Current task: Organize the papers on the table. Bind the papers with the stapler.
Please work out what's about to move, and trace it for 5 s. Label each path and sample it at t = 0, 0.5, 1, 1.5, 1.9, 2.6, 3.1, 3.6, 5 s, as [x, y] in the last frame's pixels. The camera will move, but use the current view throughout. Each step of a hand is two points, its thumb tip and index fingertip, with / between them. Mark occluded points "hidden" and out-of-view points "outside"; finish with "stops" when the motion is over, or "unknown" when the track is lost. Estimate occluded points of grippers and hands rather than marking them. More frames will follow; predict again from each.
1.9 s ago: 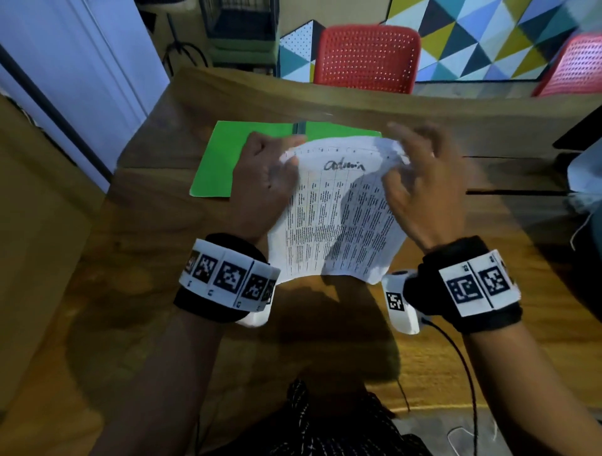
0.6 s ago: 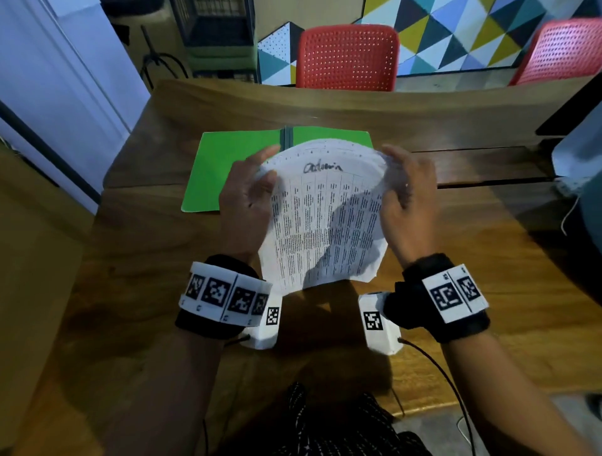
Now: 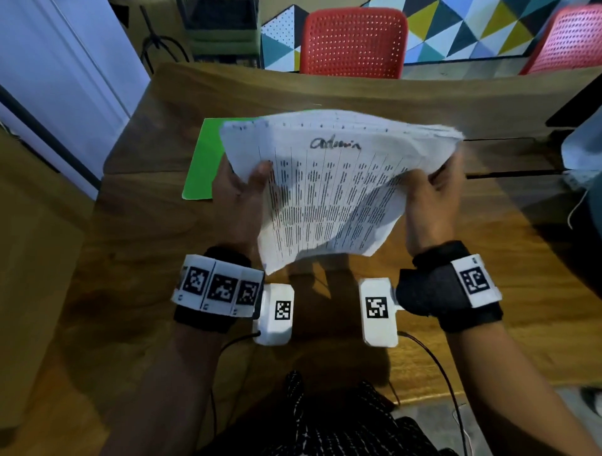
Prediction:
stack of printed papers: [331, 188] [325, 205] [322, 270] [324, 269] [332, 276] [332, 276] [322, 271] [321, 265] [323, 262]
white stapler: hidden [402, 171] [402, 171] [402, 171] [400, 166] [410, 153] [337, 211] [331, 218] [304, 170]
left hand: [266, 162]/[255, 144] [277, 195]/[259, 193] [274, 250]/[270, 249] [281, 245]/[263, 236] [344, 209]/[337, 189] [324, 218]/[312, 200] [292, 233]/[256, 232] [283, 214]/[274, 215] [286, 211]/[282, 209]
right hand: [404, 176]/[419, 141] [377, 207]/[382, 199] [361, 265]/[367, 231] [354, 250]/[357, 237] [404, 163]/[413, 155] [404, 161]/[410, 158] [329, 208]/[332, 215] [323, 204]/[327, 224] [297, 169]/[297, 172]

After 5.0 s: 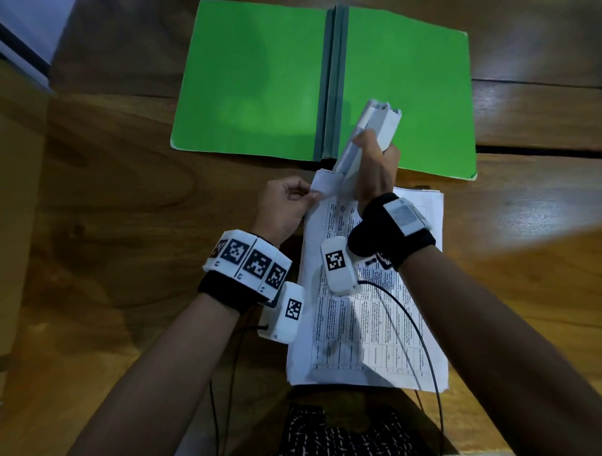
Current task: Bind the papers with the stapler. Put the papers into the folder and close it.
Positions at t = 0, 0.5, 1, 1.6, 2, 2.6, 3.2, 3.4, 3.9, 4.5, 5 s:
stack of printed papers: [369, 282] [369, 285] [369, 287] [373, 290] [377, 287] [371, 284] [388, 264] [377, 189] [378, 46] [350, 83] [323, 216]
white stapler: [367, 141] [351, 141] [352, 150] [378, 152] [455, 160] [500, 141] [509, 152] stops
green folder: [330, 87] [330, 87] [330, 87] [330, 87] [330, 87] [330, 87] [330, 87] [330, 87] [330, 87] [300, 85] [255, 215]
left hand: [323, 195]/[319, 198] [323, 195]/[320, 198] [317, 202]/[323, 199] [310, 208]/[316, 210] [331, 188]/[326, 191] [330, 180]/[326, 186] [344, 213]/[335, 204] [311, 144]/[300, 148] [240, 111]/[207, 111] [194, 124]/[178, 116] [87, 234]/[80, 223]
right hand: [355, 137]/[353, 142] [346, 129]/[346, 138] [352, 120]/[354, 144] [381, 126]/[369, 138] [448, 140]/[456, 144] [511, 120]/[527, 127] [433, 220]/[466, 205] [417, 240]/[414, 224] [424, 95]/[421, 89] [394, 119]/[395, 121] [370, 251]/[365, 257]

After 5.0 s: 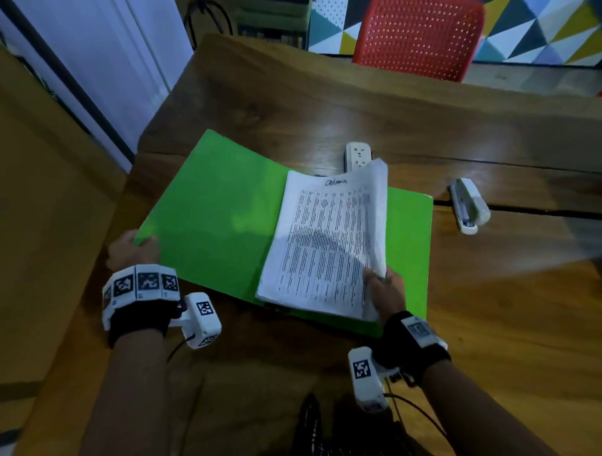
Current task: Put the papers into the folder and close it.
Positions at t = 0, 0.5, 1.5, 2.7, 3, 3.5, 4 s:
stack of printed papers: [327, 240] [370, 252] [354, 251] hidden hidden hidden hidden
green folder: [277, 233] [303, 246] [295, 246] [366, 249] [362, 257] [364, 257] [322, 221]
left hand: [154, 238]/[148, 233] [273, 265]/[257, 237] [224, 275]/[224, 253] [319, 251]/[291, 242] [322, 265]/[294, 244] [329, 261]/[305, 259] [279, 238]/[266, 254]
right hand: [365, 270]/[361, 273] [403, 287]/[407, 287] [395, 290]/[428, 273] [418, 276]/[400, 281] [417, 271]/[410, 275] [415, 285]/[431, 275] [393, 243]/[392, 252]

